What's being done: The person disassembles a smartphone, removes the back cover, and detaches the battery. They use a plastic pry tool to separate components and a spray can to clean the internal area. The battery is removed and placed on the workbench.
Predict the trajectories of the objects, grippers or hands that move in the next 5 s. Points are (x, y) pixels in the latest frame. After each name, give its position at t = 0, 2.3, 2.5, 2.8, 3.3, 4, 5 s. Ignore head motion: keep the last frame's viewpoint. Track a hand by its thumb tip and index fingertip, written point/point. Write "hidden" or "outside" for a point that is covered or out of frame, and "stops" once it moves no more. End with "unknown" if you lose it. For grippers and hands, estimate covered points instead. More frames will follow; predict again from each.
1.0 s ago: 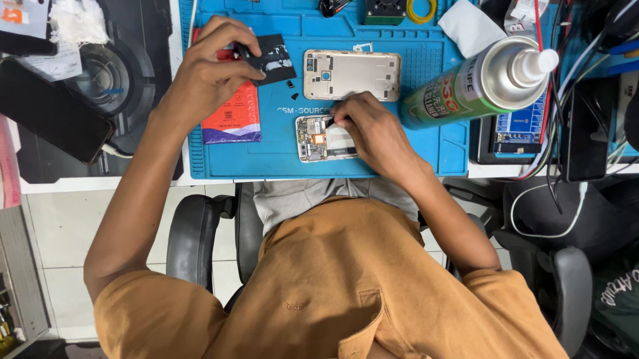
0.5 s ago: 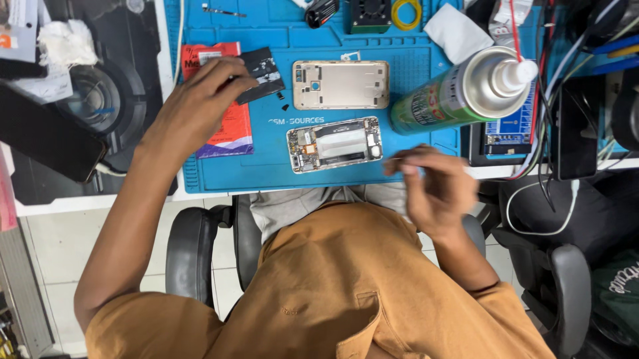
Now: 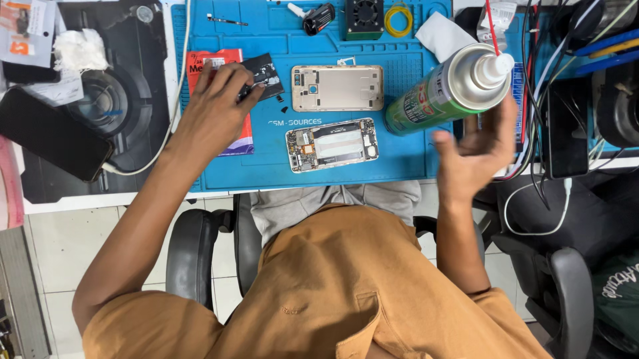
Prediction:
black phone battery: (259, 79) (250, 76) (250, 76) (256, 80) (258, 80) (321, 51) (346, 56)
right hand: (437, 131)/(499, 88) (393, 95)/(392, 83) (397, 100)/(395, 86) (380, 102)/(381, 87) (300, 103)/(298, 87) (343, 80)/(344, 56) (367, 80)/(375, 68)

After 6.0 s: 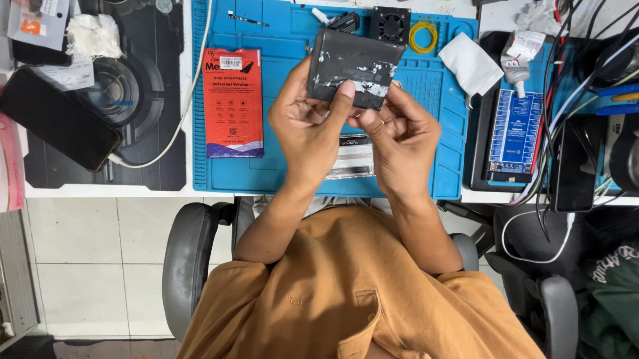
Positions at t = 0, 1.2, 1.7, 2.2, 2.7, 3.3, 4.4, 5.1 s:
left hand: (350, 84)/(334, 52) (354, 89)/(344, 57) (357, 91)/(352, 71) (351, 89)/(351, 76) (355, 89)/(353, 72) (351, 87)/(353, 69) (349, 87)/(344, 62) (354, 91)/(351, 64)
right hand: (369, 110)/(376, 81) (370, 104)/(377, 86) (378, 90)/(381, 79) (375, 93)/(383, 77) (376, 92)/(380, 77) (379, 94)/(381, 77) (373, 99)/(378, 86) (387, 93)/(384, 79)

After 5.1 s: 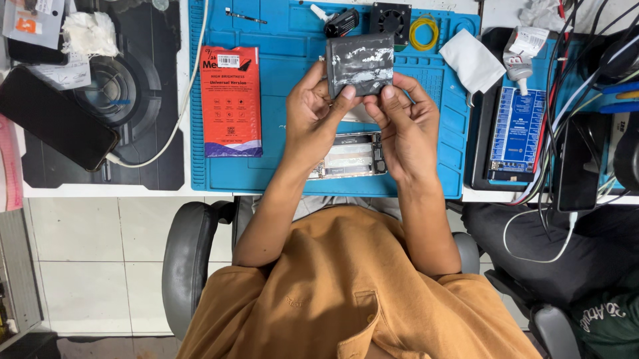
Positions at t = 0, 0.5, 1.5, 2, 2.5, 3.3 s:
black phone battery: (360, 65) (370, 63) (371, 95) (368, 90) stops
small black scrap: hidden hidden (298, 108) (288, 101) hidden hidden
left hand: (354, 88)/(351, 61) (358, 92)/(326, 19) (300, 117)/(292, 44) (295, 106)/(291, 61) (273, 92)/(284, 81) (121, 137)/(118, 133)
right hand: (388, 90)/(384, 76) (374, 116)/(422, 23) (378, 127)/(386, 54) (377, 127)/(386, 55) (379, 124)/(386, 58) (379, 120)/(388, 69)

